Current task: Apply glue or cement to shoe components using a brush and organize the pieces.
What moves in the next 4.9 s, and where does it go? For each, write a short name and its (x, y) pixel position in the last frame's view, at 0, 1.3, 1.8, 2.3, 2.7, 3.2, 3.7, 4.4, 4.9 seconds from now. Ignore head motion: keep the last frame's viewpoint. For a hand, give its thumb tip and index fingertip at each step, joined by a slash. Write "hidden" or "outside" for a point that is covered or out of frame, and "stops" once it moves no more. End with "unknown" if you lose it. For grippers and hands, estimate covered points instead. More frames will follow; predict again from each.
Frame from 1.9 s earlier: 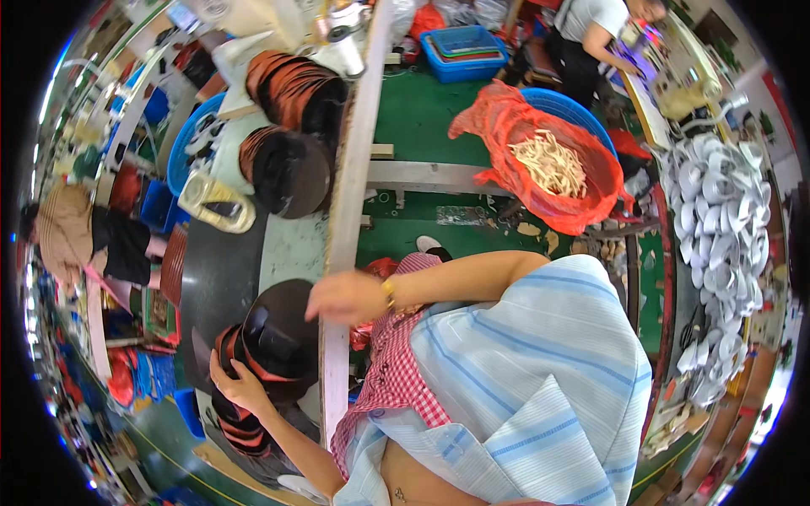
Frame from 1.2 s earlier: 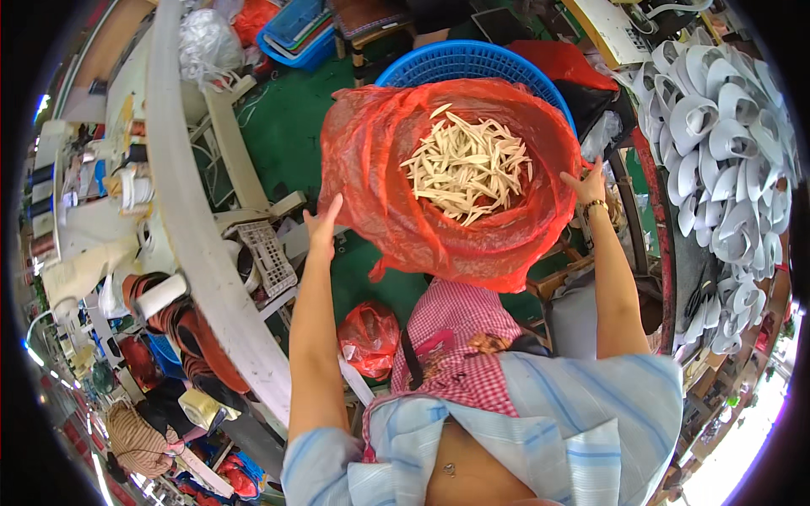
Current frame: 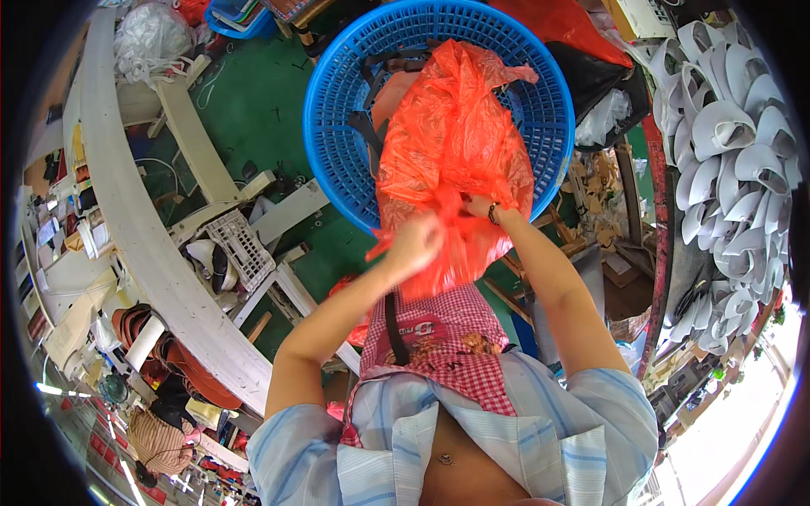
brown leather shoe upper: (309, 446) (309, 446) (309, 446) (309, 446) (308, 446) (271, 433) (276, 425) (276, 416) (278, 415)
left hand: (444, 236)/(440, 225) (333, 372)/(324, 363) (269, 429)/(264, 425) (302, 452)/(292, 456) (313, 451)/(299, 450) (261, 438)/(254, 435) (262, 413)/(258, 420) (256, 413)/(258, 410) (260, 411)/(262, 411)
right hand: (450, 206)/(442, 198) (367, 298)/(354, 280) (258, 428)/(251, 425) (267, 424)/(262, 421) (225, 417)/(208, 411) (213, 411)/(213, 403) (211, 405)/(212, 395) (221, 412)/(226, 403) (220, 408)/(222, 399)

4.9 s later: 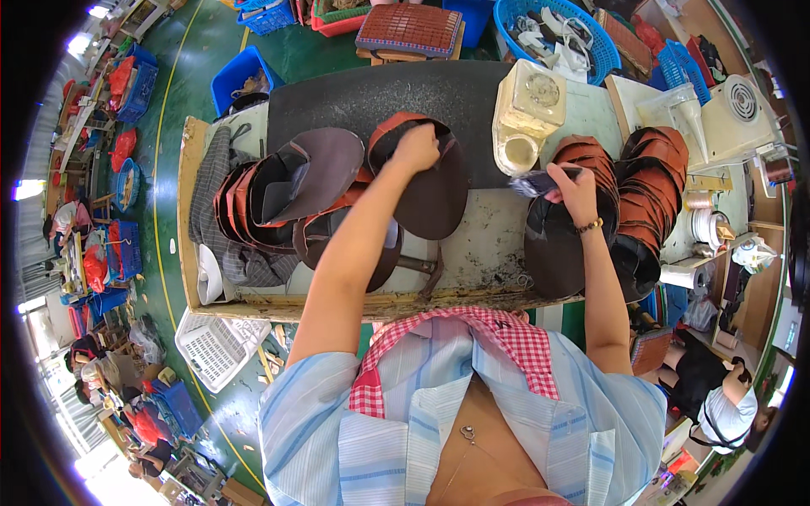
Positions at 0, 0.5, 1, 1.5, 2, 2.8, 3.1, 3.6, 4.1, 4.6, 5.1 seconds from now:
dark glue brush: (542, 181) (456, 168) (551, 172) (539, 167) (488, 151) (522, 152) (537, 174) (538, 150) (498, 159) (498, 166) (545, 166)
brown leather shoe upper: (424, 177) (424, 179) (420, 146) (436, 120) (429, 113) (350, 94) (308, 106) stops
brown leather shoe upper: (309, 175) (309, 175) (309, 175) (309, 175) (309, 175) (309, 175) (309, 175) (378, 184) (433, 188) (430, 178) (424, 119)
left hand: (437, 141)/(431, 140) (438, 140)/(433, 138) (377, 110)/(383, 86) (437, 173)/(421, 136) (415, 155)/(412, 148) (340, 106)/(336, 94) (293, 132)/(272, 116) (346, 117)/(366, 102) (429, 145)/(424, 127) (407, 129)/(418, 112) (423, 169)/(393, 144)
right hand: (549, 167)/(547, 173) (461, 173)/(463, 168) (558, 159)/(555, 166) (550, 151)/(544, 158) (497, 139)/(491, 147) (536, 139)/(529, 146) (549, 160)/(543, 159) (541, 144)/(544, 141) (509, 143)/(504, 149) (507, 161)/(506, 163) (552, 153)/(550, 157)

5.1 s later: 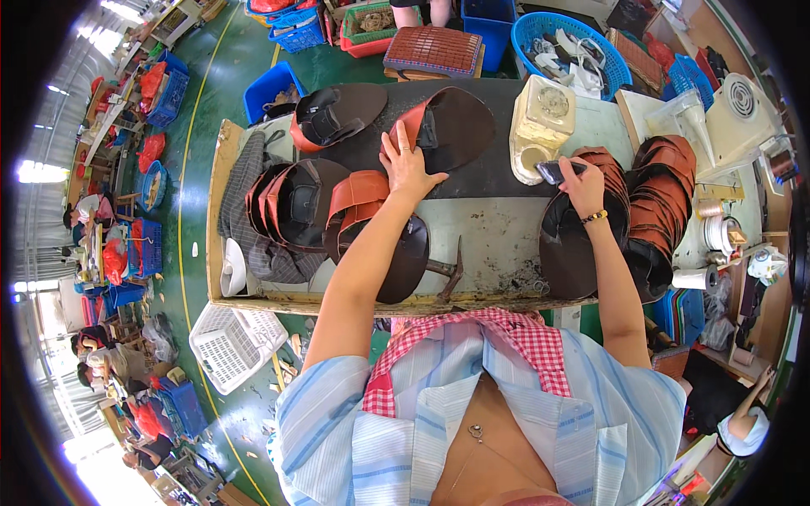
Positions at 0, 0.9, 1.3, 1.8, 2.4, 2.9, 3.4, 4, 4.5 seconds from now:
dark glue brush: (556, 171) (445, 174) (554, 168) (553, 159) (545, 163) (473, 145) (550, 155) (532, 174) (452, 152)
brown leather shoe upper: (443, 130) (440, 131) (234, 180) (231, 212) stops
brown leather shoe upper: (386, 253) (386, 253) (386, 253) (386, 246) (439, 173) (445, 178) (441, 175) (436, 133) (435, 133)
left hand: (443, 177)/(415, 154) (413, 155)/(411, 146) (211, 206)/(210, 201) (381, 217)/(400, 199) (482, 168)/(464, 147) (449, 146)/(445, 150) (448, 121)/(440, 104) (409, 169)/(390, 131) (407, 170)/(393, 133)
right hand: (561, 158)/(561, 163) (448, 171)/(448, 165) (568, 157)/(561, 152) (560, 144)/(557, 143) (547, 161)/(547, 152) (473, 146)/(473, 140) (557, 150)/(555, 152) (546, 159)/(537, 161) (459, 152)/(461, 146)

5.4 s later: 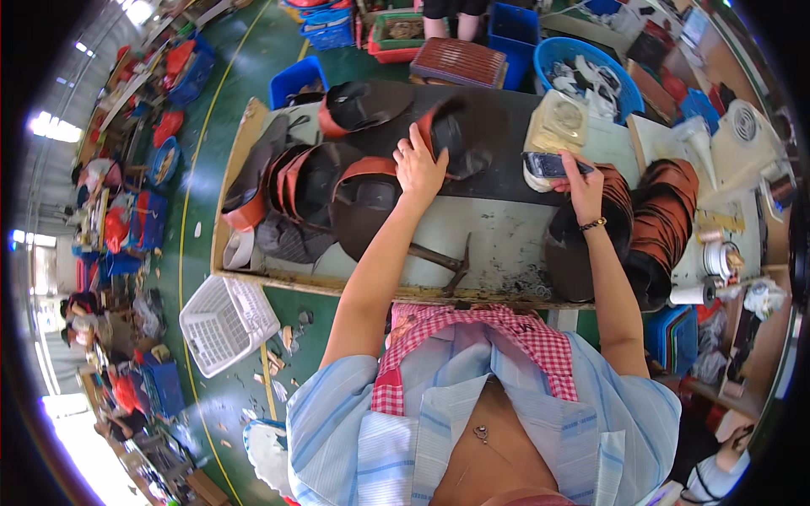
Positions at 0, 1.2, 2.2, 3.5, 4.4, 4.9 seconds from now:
dark glue brush: (552, 164) (481, 183) (496, 159) (558, 157) (473, 169) (563, 178)
brown leather shoe upper: (462, 137) (462, 140) (479, 139) (276, 232) stops
brown leather shoe upper: (366, 202) (366, 202) (366, 202) (380, 210) (449, 185) (442, 133)
left hand: (444, 154)/(413, 126) (483, 154)/(486, 151) (454, 164)/(438, 130) (362, 166)/(377, 139) (443, 147)/(443, 120) (426, 172)/(398, 145)
right hand: (567, 155)/(559, 152) (483, 187)/(481, 181) (500, 157)/(500, 157) (562, 143)/(562, 150) (475, 182)/(476, 173) (567, 170)/(571, 172)

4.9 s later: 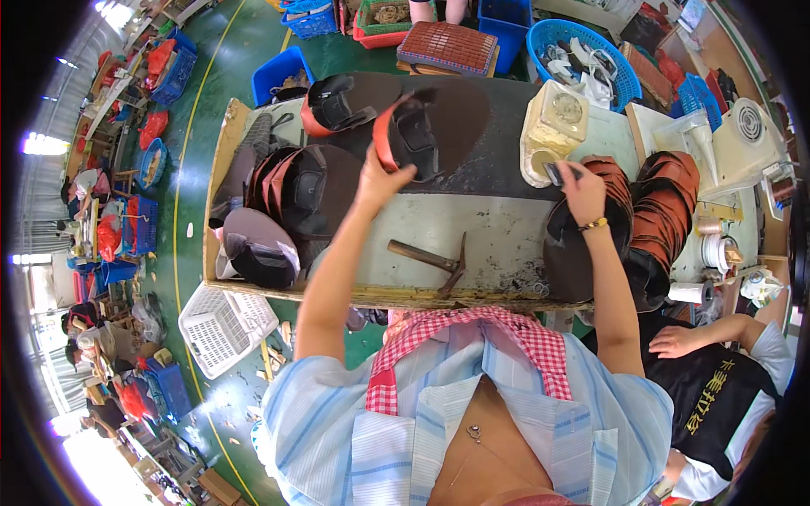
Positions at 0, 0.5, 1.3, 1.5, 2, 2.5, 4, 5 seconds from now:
dark glue brush: (557, 173) (458, 150) (547, 179) (559, 175) (557, 163) (476, 167) (490, 167) (528, 176)
brown leather shoe upper: (428, 130) (427, 137) (210, 211) (217, 205) (217, 205) (217, 205) (217, 205) hidden
brown leather shoe upper: (316, 190) (316, 190) (316, 190) (316, 190) (362, 177) (407, 192) (427, 139) (223, 204)
left hand: (412, 171)/(381, 143) (420, 177)/(381, 155) (190, 232)/(189, 240) (203, 217)/(183, 225) (346, 130)/(361, 119) (418, 156)/(418, 133) (413, 181)/(410, 175) (227, 230)/(213, 231)
right hand: (561, 165)/(565, 167) (457, 136)/(462, 144) (559, 166)/(554, 169) (571, 161)/(565, 164) (557, 157)/(561, 154) (483, 153)/(480, 159) (504, 150)/(496, 165) (541, 159)/(535, 167)

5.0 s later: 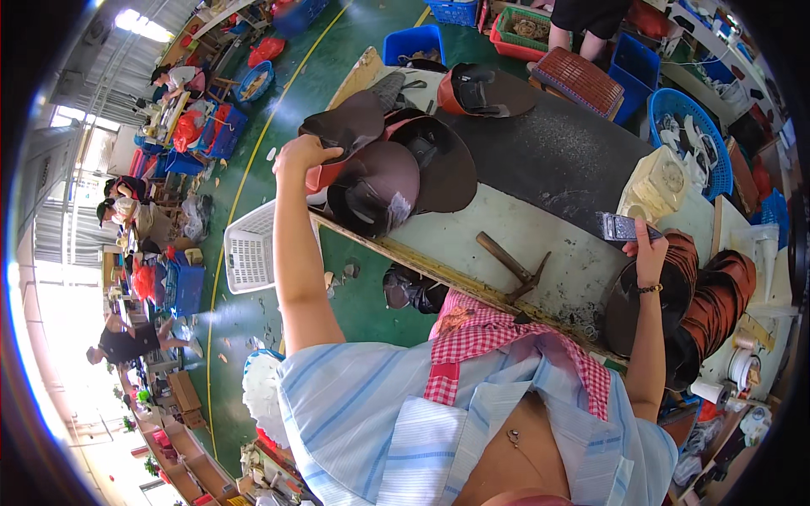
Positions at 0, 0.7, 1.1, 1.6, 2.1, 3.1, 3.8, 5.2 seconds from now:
dark glue brush: (624, 228) (646, 226) (651, 241) (575, 177) (647, 221) (575, 199) (558, 190) (652, 224)
brown leather shoe upper: (433, 161) (497, 178) (523, 186) (535, 194) (529, 187) (548, 164) stops
left hand: (336, 158)/(320, 153) (525, 140)/(533, 136) (558, 209)/(560, 184) (555, 176)/(554, 171) (541, 139)/(555, 122) (527, 204)/(536, 175) (519, 187)/(515, 187) (513, 205)/(522, 194)
right hand: (641, 216)/(632, 222) (646, 222)/(650, 225) (657, 234)/(654, 237) (574, 186)/(579, 177) (653, 207)/(655, 212) (587, 188)/(579, 199) (568, 182)/(571, 186) (590, 201)/(592, 176)

